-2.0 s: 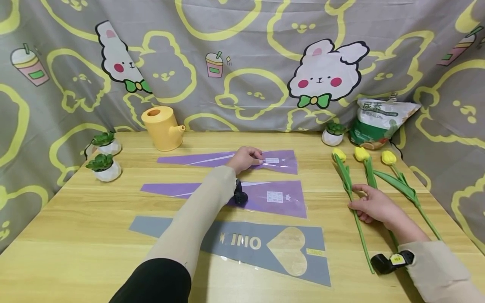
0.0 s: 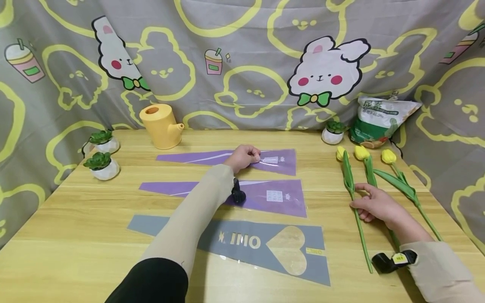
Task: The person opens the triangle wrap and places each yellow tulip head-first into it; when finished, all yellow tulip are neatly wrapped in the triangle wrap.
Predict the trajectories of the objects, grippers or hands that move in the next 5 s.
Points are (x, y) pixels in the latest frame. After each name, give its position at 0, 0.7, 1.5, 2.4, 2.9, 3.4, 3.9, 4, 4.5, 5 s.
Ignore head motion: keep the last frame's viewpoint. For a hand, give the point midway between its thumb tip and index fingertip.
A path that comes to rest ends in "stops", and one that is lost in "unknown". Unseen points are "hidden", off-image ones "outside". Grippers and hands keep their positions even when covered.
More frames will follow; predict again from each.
purple triangle flower wrap: (224, 158) (225, 157) (235, 157) stops
yellow tulip: (353, 199) (354, 199) (353, 198) (354, 198) (355, 194) (364, 165) (377, 150) (380, 149) (381, 147) (367, 148)
left hand: (259, 159) (260, 161) (278, 160) (277, 160) (276, 158) (274, 156) stops
right hand: (354, 196) (354, 196) (354, 196) (354, 195) (355, 191) (364, 166) (372, 153) (372, 151) (366, 149) (352, 150)

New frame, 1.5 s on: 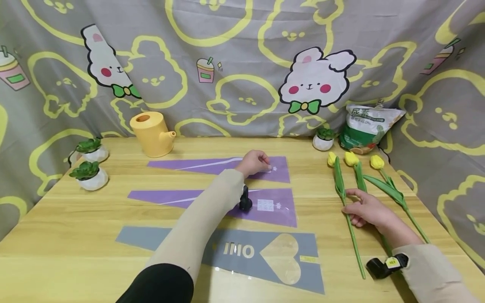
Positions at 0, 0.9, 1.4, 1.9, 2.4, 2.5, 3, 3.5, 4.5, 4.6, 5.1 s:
yellow tulip: (345, 204) (345, 204) (346, 199) (354, 171) (366, 156) (368, 155) (369, 153) (357, 155) (314, 160) (314, 159) (303, 158)
right hand: (346, 201) (346, 200) (346, 197) (354, 172) (361, 159) (361, 158) (355, 156) (342, 156) (308, 159) (306, 160) (297, 159)

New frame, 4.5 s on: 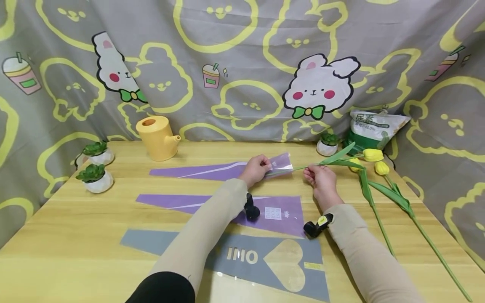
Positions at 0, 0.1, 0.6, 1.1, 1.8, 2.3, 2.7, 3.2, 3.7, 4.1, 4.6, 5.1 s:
yellow tulip: (318, 166) (318, 165) (307, 163) (299, 166) (295, 175) (297, 175) (297, 175) (297, 175) (294, 170) (284, 170) (274, 173) (273, 177)
right hand: (312, 165) (310, 165) (301, 164) (297, 171) (302, 172) (318, 159) (317, 165) (318, 172) (317, 166) (307, 166) (295, 168) (294, 172)

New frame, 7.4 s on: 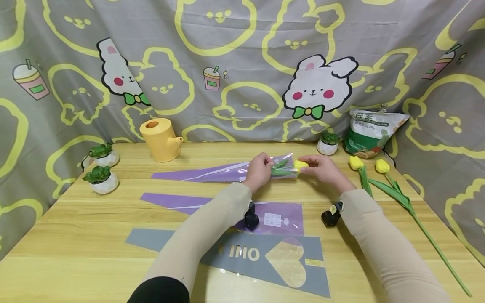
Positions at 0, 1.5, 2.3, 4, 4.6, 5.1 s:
purple triangle flower wrap: (202, 205) (202, 205) (202, 205) (202, 205) (202, 205) (229, 199)
yellow tulip: (270, 171) (246, 173) (238, 172) (234, 171) stops
yellow tulip: (371, 194) (371, 194) (371, 194) (371, 194) (371, 194) (373, 205)
left hand: (273, 164) (273, 162) (273, 163) (276, 164) (279, 209) (272, 208)
right hand: (302, 164) (293, 167) (285, 168) (343, 165) unknown

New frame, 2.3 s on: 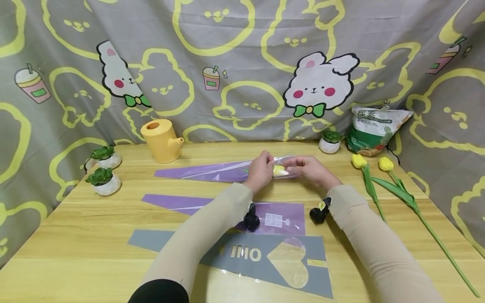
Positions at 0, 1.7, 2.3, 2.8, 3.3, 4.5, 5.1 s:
purple triangle flower wrap: (202, 205) (202, 205) (202, 205) (230, 200) (225, 198) stops
yellow tulip: (375, 199) (375, 199) (375, 199) (376, 204) (376, 205) (361, 177) (353, 180)
left hand: (274, 162) (277, 163) (280, 209) (274, 208) (271, 201) (269, 198) (269, 197)
right hand: (286, 168) (346, 164) unknown

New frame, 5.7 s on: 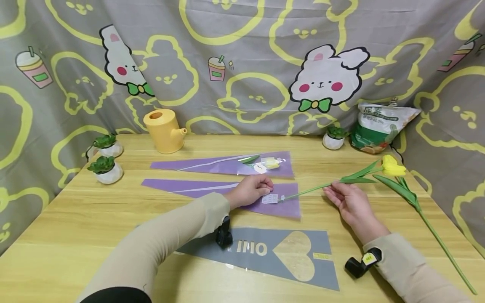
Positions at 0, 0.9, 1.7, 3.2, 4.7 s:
yellow tulip: (336, 183) (323, 186) (315, 191) (308, 191) (282, 193)
left hand: (273, 191) (278, 196) (277, 195) (277, 190) (283, 188)
right hand: (336, 183) (323, 185) (343, 177) (333, 194) (333, 177)

